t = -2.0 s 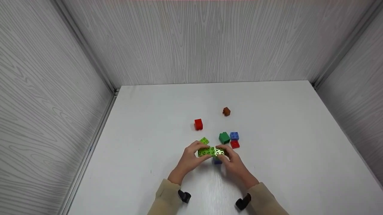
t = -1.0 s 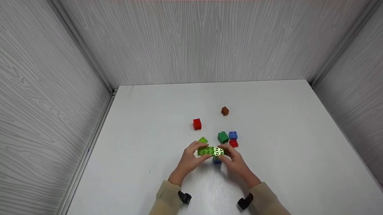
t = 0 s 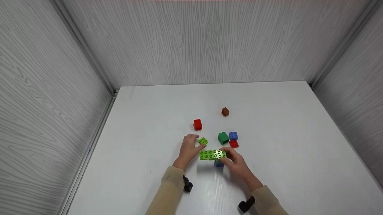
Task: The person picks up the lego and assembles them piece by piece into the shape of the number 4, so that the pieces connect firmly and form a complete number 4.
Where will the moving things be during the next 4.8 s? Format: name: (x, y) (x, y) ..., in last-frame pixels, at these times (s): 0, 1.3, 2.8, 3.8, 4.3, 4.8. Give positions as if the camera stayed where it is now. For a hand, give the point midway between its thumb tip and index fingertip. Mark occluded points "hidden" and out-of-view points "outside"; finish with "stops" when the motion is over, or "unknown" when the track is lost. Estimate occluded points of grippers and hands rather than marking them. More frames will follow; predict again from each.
small lime green lego piece: (203, 142) (202, 139) (201, 157) hidden hidden hidden
left hand: (200, 138) (201, 137) (201, 151) (201, 149) (201, 146) (201, 146)

